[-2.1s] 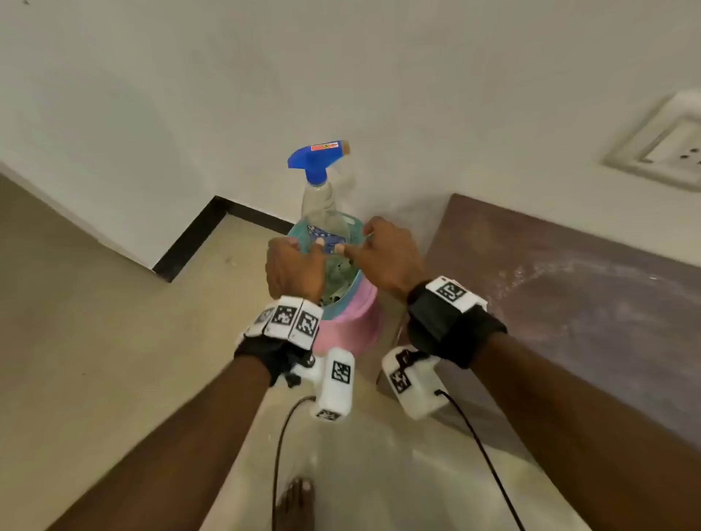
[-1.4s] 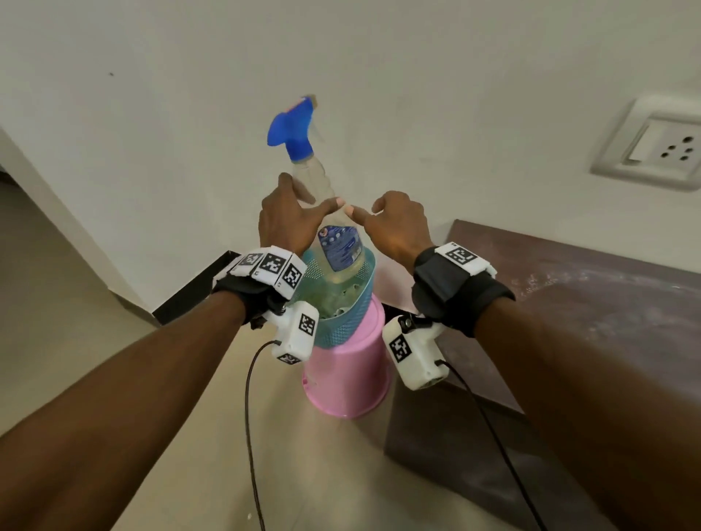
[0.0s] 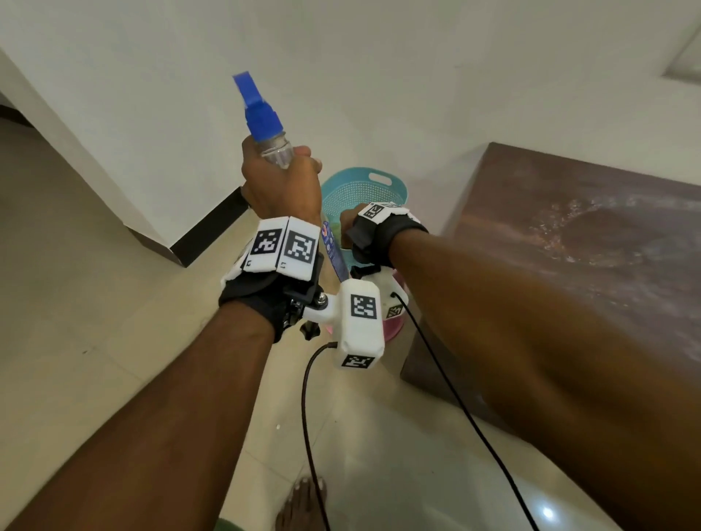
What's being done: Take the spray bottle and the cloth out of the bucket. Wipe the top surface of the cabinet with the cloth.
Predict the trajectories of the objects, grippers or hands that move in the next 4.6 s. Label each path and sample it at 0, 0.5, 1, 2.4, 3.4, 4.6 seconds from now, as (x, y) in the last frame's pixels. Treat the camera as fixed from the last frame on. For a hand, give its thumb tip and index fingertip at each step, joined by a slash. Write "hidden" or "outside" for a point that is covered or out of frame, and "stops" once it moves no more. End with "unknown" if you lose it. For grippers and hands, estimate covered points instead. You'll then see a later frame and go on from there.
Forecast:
clear spray bottle with blue nozzle: (301, 197) (330, 202) (471, 294) (535, 411) (558, 444) (433, 384)
green cloth: (333, 224) (379, 168) (641, 199) outside (676, 275) (538, 241)
left hand: (309, 165)/(283, 138) (359, 97)/(332, 136) (560, 180)/(529, 192) (650, 286)/(592, 304) (693, 313)/(614, 376) (524, 224)/(481, 295)
right hand: (359, 244)/(356, 234) (404, 141)/(396, 145) (688, 157)/(675, 160) outside (657, 276)/(685, 262) (498, 268)/(511, 228)

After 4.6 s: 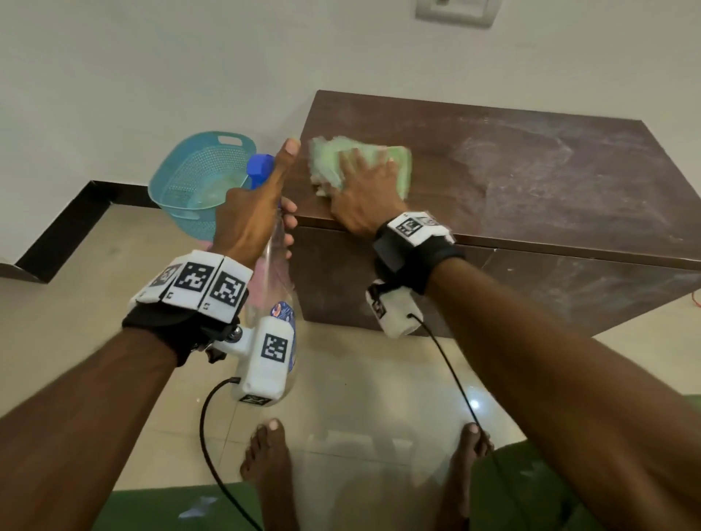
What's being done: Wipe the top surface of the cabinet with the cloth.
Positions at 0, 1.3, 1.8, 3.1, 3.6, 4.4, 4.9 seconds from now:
clear spray bottle with blue nozzle: (272, 279) (274, 282) (263, 288) (268, 228) (282, 197) (313, 207) (319, 215)
green cloth: (357, 164) (336, 196) (308, 180) hidden hidden (334, 100) (362, 96)
left hand: (298, 135)/(300, 206) (278, 141)/(290, 209) (260, 148)/(269, 216) (300, 101)/(302, 156) (321, 99)/(317, 142) (339, 104)/(340, 139) (347, 111)/(342, 147)
right hand: (329, 190)/(335, 158) (343, 235)/(339, 189) (272, 223)/(267, 188) unknown

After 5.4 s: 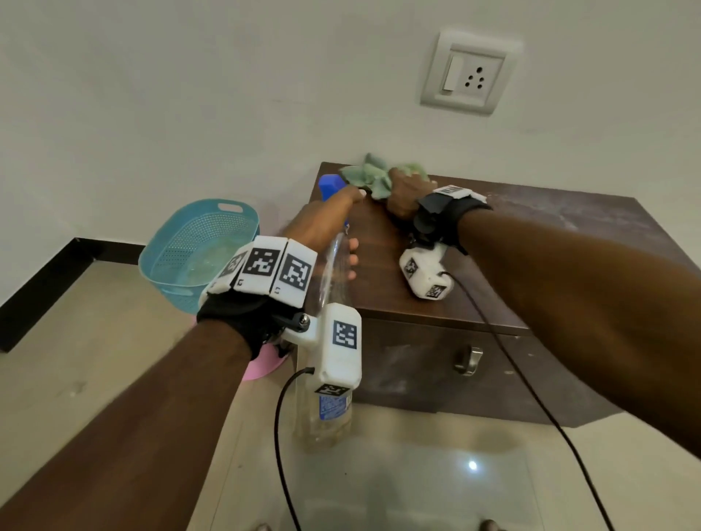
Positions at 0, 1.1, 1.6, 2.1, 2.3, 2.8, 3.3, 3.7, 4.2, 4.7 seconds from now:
clear spray bottle with blue nozzle: (331, 298) (367, 306) (377, 318) (388, 363) (385, 367) (364, 371) (409, 377) (402, 386) (438, 405) (473, 388)
green cloth: (380, 175) hidden (443, 217) (487, 259) (440, 274) (422, 288) (465, 289) (447, 268) (515, 288) (543, 281)
left hand: (365, 195)/(355, 230) (405, 199)/(393, 234) (418, 206)/(406, 246) (429, 241)/(414, 281) (441, 238)/(425, 282) (412, 249)/(397, 289) (466, 269)/(448, 299) (459, 268)/(450, 310) (501, 293)/(497, 338) (530, 287)/(531, 321)

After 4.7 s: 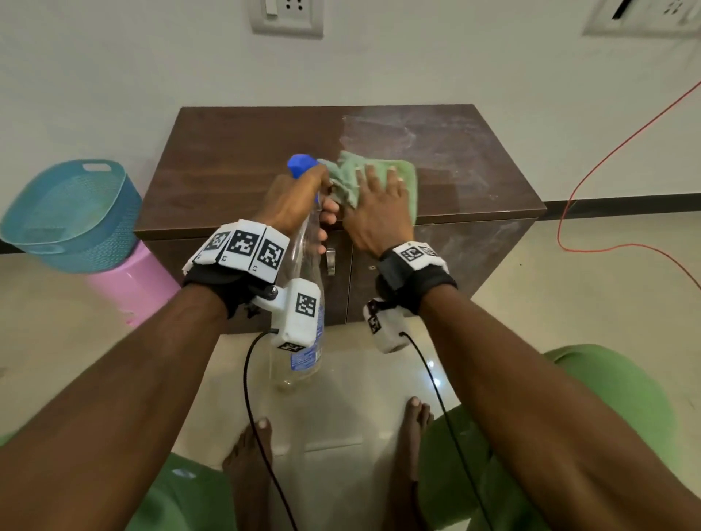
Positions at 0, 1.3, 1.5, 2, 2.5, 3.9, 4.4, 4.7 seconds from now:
clear spray bottle with blue nozzle: (302, 269) (328, 231) (324, 230) (325, 222) (317, 226) (329, 213) (363, 250) (404, 255)
green cloth: (370, 181) (404, 152) (349, 145) (348, 143) (363, 136) (354, 132) (431, 181) (464, 187)
left hand: (332, 179)/(339, 207) (351, 149)/(349, 177) (348, 150)/(348, 176) (348, 147)/(346, 169) (349, 141)/(346, 174) (358, 121)/(358, 148) (414, 160)/(413, 190) (453, 165)/(451, 199)
right hand: (346, 204)/(360, 167) (387, 165)/(403, 141) (323, 181)/(321, 152) (322, 179)/(321, 148) (339, 163)/(348, 135) (337, 159)/(337, 142) (419, 205)/(425, 174) (445, 211)/(457, 178)

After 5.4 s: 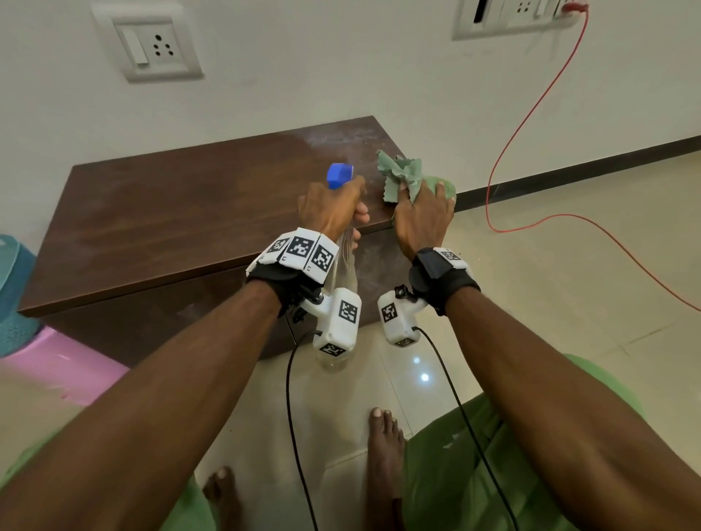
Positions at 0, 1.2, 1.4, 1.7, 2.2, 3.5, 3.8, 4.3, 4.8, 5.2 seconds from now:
clear spray bottle with blue nozzle: (342, 265) (310, 247) (312, 240) (310, 235) (290, 208) (328, 225) (337, 232) (355, 246) (350, 262) (339, 287)
green cloth: (411, 180) (361, 143) (356, 143) (343, 139) (322, 143) (365, 125) (368, 126) (391, 146) (425, 174) (423, 196)
left hand: (361, 185)/(366, 209) (332, 158)/(331, 193) (330, 149)/(331, 185) (331, 144)/(327, 183) (303, 110)/(306, 156) (342, 130)/(346, 169) (348, 135)/(352, 174) (363, 146)/(367, 180) (365, 159)/(360, 197) (365, 201)/(362, 231)
right hand: (406, 188)/(416, 176) (350, 157)/(361, 135) (340, 159)/(351, 138) (337, 160)/(342, 135) (309, 162)/(309, 138) (358, 130)/(374, 120) (366, 137)/(378, 129) (388, 159)/(406, 158) (420, 191)/(434, 188) (407, 210)/(434, 199)

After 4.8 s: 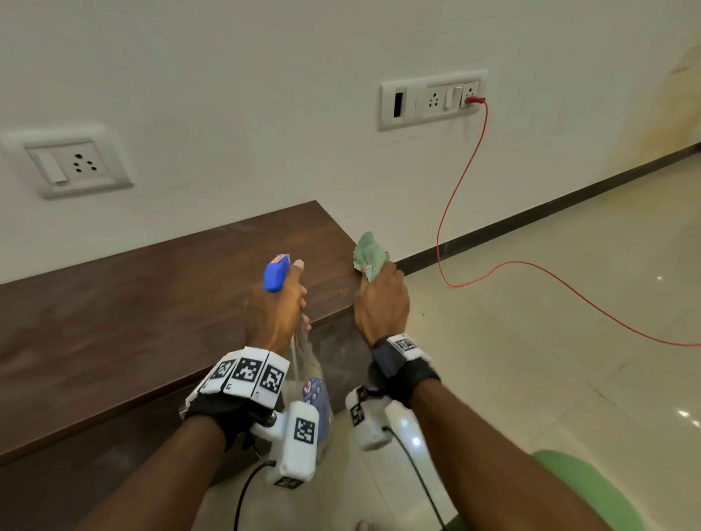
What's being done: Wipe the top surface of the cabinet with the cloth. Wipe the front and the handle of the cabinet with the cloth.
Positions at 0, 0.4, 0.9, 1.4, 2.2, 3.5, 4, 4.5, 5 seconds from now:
clear spray bottle with blue nozzle: (301, 367) (291, 400) (302, 419) (309, 421) (305, 419) (315, 443) (288, 459) (314, 442) (326, 457)
green cloth: (370, 255) (371, 279) (392, 312) (390, 304) (390, 292) (333, 306) (303, 337) (365, 318) (385, 326)
left hand: (303, 256)/(305, 292) (309, 298)/(311, 329) (339, 326)/(335, 354) (337, 342)/(334, 367) (341, 351)/(335, 372) (324, 358)/(323, 391) (304, 379)/(294, 411) (346, 367)/(334, 397) (347, 378)/(343, 406)
right hand: (368, 273)/(381, 267) (357, 296)/(383, 280) (400, 317)/(390, 320) (379, 316)/(391, 311) (373, 299)/(392, 293) (319, 337)/(339, 307) (303, 360)/(313, 328) (348, 336)/(377, 317) (374, 337)/(379, 328)

